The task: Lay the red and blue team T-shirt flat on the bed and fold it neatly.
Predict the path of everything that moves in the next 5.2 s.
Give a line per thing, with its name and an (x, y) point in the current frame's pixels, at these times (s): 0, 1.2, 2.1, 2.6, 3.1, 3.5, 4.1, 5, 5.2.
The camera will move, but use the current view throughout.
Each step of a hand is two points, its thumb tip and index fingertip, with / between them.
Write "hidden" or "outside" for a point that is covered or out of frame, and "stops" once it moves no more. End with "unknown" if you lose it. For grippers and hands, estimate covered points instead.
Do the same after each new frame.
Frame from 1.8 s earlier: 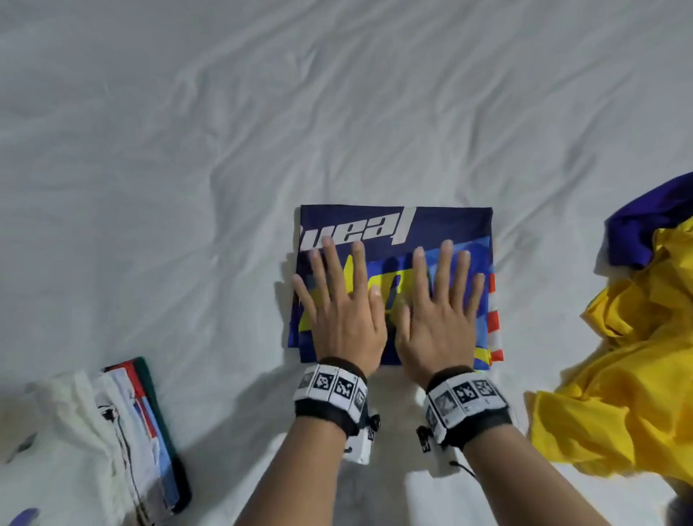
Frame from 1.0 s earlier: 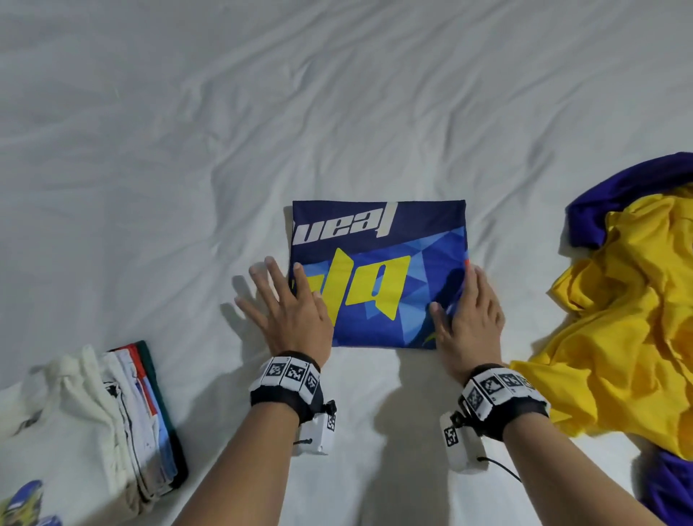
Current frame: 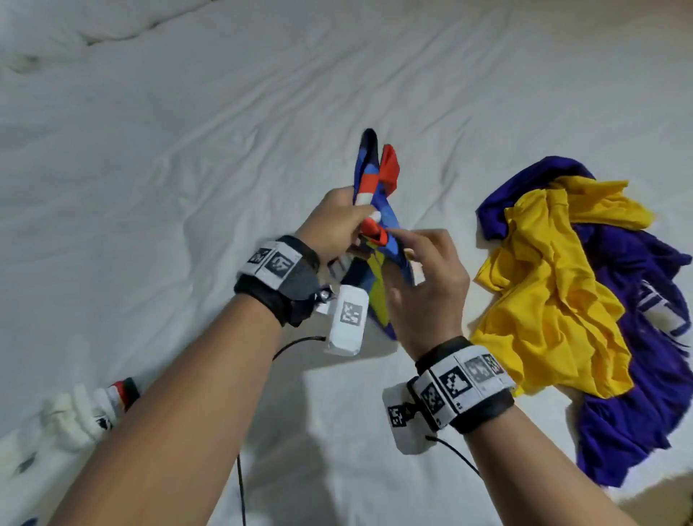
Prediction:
red and blue team T-shirt: (376, 222) (317, 337) (314, 339) (313, 340) (313, 340) (313, 340) (263, 377) outside outside
left hand: (378, 215)/(378, 216) (269, 414)/(250, 413) (254, 395)/(251, 398) (263, 379)/(246, 346) (298, 341)/(273, 304) (262, 343)/(235, 323) (196, 382)/(203, 367) outside outside
right hand: (395, 258)/(393, 233) (372, 363)/(391, 348) (373, 347)/(381, 352) (356, 355)/(375, 319) (321, 341)/(334, 297) (358, 333)/(370, 298) (330, 349)/(313, 323) (57, 524)/(67, 452) outside/(72, 462)

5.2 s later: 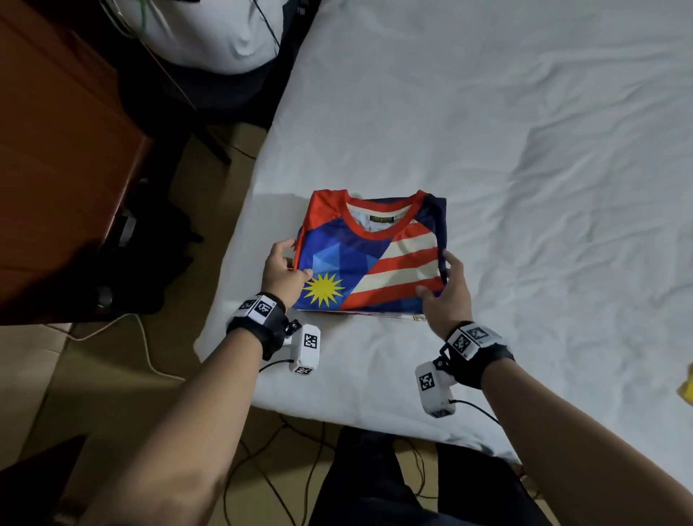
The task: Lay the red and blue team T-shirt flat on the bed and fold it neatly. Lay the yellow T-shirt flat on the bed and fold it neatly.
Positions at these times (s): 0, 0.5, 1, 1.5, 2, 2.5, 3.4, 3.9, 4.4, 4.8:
red and blue team T-shirt: (369, 255) (372, 252) (369, 252) (382, 240) stops
yellow T-shirt: (688, 387) (688, 387) (688, 387) (688, 387) (688, 387) (688, 387) outside outside outside outside
left hand: (307, 273)/(296, 244) (304, 213)/(303, 225) (302, 274)/(302, 280) (348, 287)/(327, 256) (452, 275)/(450, 259) outside outside outside outside outside
right hand: (423, 288)/(443, 252) (428, 288)/(443, 251) (427, 287)/(440, 249) (385, 302)/(400, 272) (511, 306)/(523, 280) outside outside outside outside outside

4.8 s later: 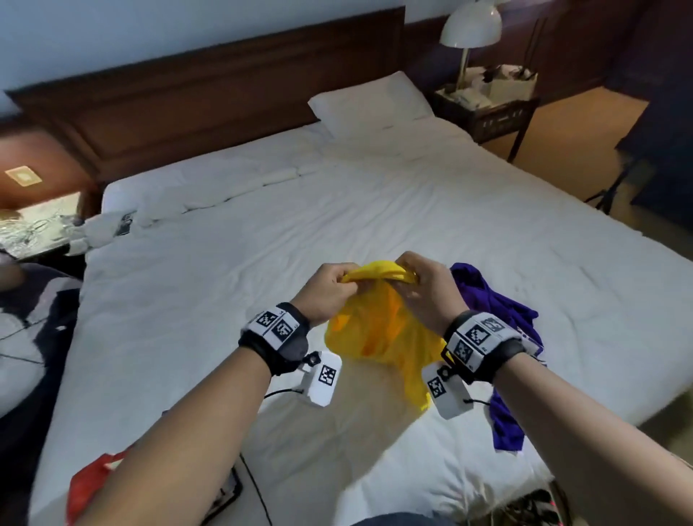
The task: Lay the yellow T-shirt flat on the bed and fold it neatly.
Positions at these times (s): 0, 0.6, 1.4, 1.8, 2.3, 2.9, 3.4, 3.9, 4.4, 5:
yellow T-shirt: (381, 329) (394, 335) (400, 331) (387, 332) (385, 359) (377, 374) (387, 380) (388, 364) (396, 345) (381, 366)
left hand: (358, 289)/(368, 287) (367, 276)/(387, 269) (378, 309)/(370, 317) (378, 256)/(383, 263) (330, 320)/(325, 319) (360, 306)/(361, 312) (365, 290)/(375, 305) (352, 250)/(353, 275) (344, 319)/(327, 337) (307, 313)/(305, 327)
right hand: (386, 280)/(396, 281) (396, 284)/(404, 275) (425, 249)/(426, 261) (386, 289)/(393, 272) (431, 298)/(429, 295) (386, 311)/(378, 299) (371, 296)/(372, 300) (375, 271)/(373, 257) (451, 228)/(445, 229) (405, 310)/(404, 314)

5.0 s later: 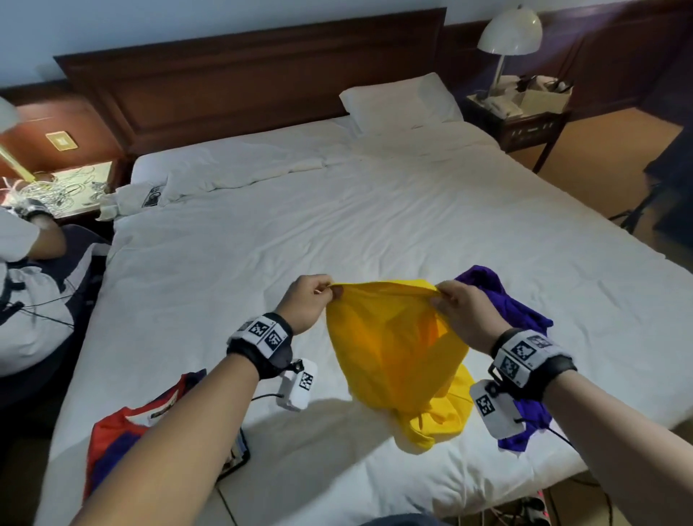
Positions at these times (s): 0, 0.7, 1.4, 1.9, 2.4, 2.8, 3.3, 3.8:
yellow T-shirt: (398, 352) (381, 369) (365, 374) (383, 343) (350, 188) (334, 188) (346, 315) (351, 336)
left hand: (338, 290)/(334, 303) (341, 294)/(342, 306) (286, 334)/(294, 339) (273, 283)/(278, 279) (227, 107)/(227, 94) (199, 189)/(202, 166) (247, 396)/(250, 381) (284, 412)/(286, 397)
right hand: (432, 298)/(432, 301) (379, 322)/(369, 305) (392, 323)/(385, 326) (452, 255)/(455, 259) (467, 66)/(462, 74) (476, 146)/(472, 150) (461, 353)/(458, 349) (454, 384)/(453, 370)

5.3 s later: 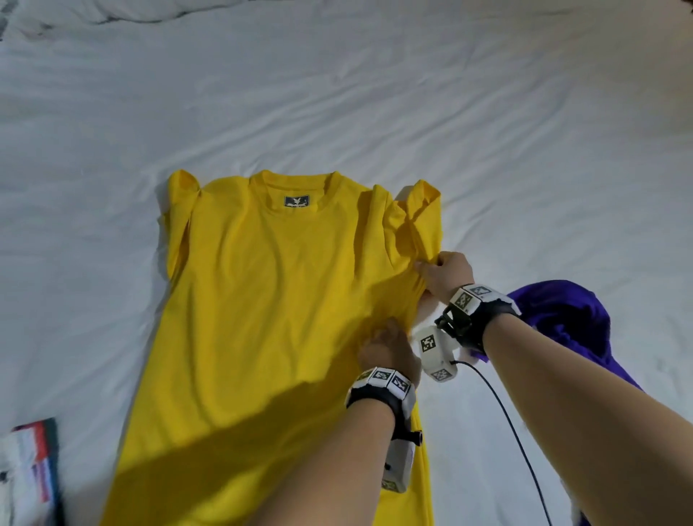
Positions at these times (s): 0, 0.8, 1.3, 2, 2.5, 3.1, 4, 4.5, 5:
yellow T-shirt: (284, 347) (362, 374) (225, 377) (266, 339) (240, 335) (170, 381) (214, 350) (264, 331) (250, 334)
left hand: (404, 352)/(388, 320) (449, 451)/(466, 409) (113, 391)/(111, 395) (254, 235)/(260, 215) (238, 212)/(239, 209) (184, 228)/(199, 230) (124, 191)/(132, 200) (251, 270)/(257, 269) (232, 469)/(250, 442)
right hand: (417, 264)/(426, 275) (511, 193)/(510, 200) (117, 232)/(144, 219) (330, 235)/(337, 204) (287, 250)/(291, 244) (225, 307)/(256, 218) (339, 281)/(374, 303) (358, 283)/(366, 264) (294, 495)/(278, 473)

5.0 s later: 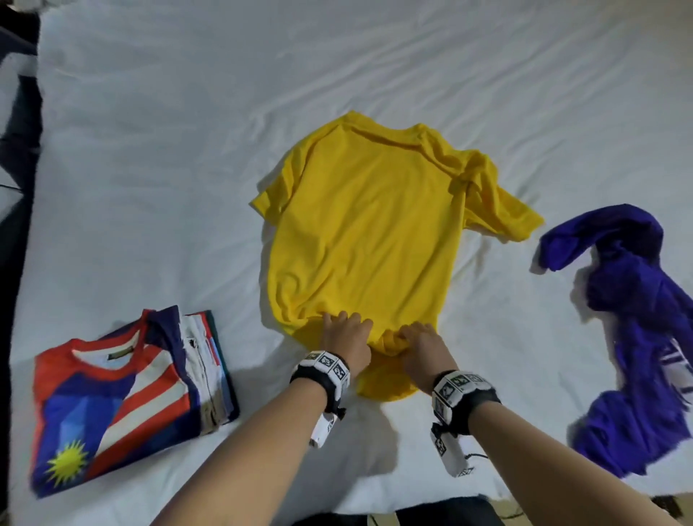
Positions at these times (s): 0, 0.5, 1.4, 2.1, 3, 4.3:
yellow T-shirt: (368, 244) (376, 236) (388, 306) (389, 298) (391, 305) (391, 305)
left hand: (359, 344)/(366, 328) (275, 287)/(285, 286) (273, 476)/(289, 459) (257, 412)/(248, 413) (309, 363)/(274, 339) (387, 199)/(369, 172)
right hand: (411, 358)/(395, 345) (488, 339)/(474, 329) (541, 522)/(515, 487) (515, 413)/(526, 423) (460, 365)/(488, 342) (432, 201)/(436, 184)

